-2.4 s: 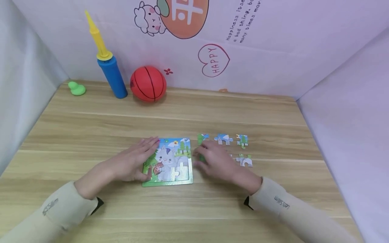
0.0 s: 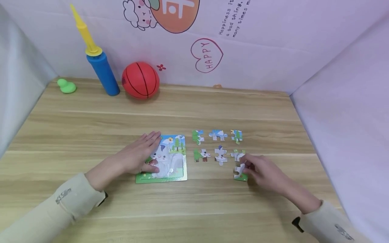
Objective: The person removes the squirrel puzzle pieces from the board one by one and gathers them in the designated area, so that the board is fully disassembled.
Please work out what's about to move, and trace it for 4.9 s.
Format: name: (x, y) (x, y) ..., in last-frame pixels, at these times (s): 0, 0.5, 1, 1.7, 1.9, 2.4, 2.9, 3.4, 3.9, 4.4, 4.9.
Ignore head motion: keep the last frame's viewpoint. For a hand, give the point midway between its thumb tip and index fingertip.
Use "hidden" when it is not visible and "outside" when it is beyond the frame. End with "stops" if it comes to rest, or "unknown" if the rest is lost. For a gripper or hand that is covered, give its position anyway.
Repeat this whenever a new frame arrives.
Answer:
gray squirrel body puzzle piece: (162, 171) (162, 171) (162, 171) (162, 171) (162, 171) (157, 172) (157, 172) (157, 171) (170, 169) (214, 178) (219, 178)
right hand: (244, 169) (246, 172) (246, 172) (208, 161) (179, 167) (161, 169) (161, 169) (160, 168) (174, 168) (218, 175) (223, 175)

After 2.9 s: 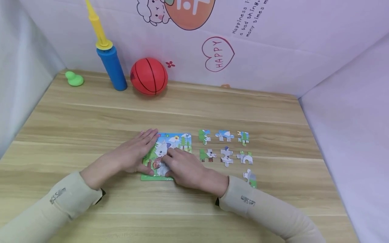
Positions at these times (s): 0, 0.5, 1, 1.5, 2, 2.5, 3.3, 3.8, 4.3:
gray squirrel body puzzle piece: (163, 170) (164, 170) (178, 168) (222, 179) (226, 180) (225, 179) (228, 179) stops
right hand: (167, 168) (166, 167) (181, 167) (225, 176) (230, 177) (230, 176) (194, 167) (157, 166) (156, 169)

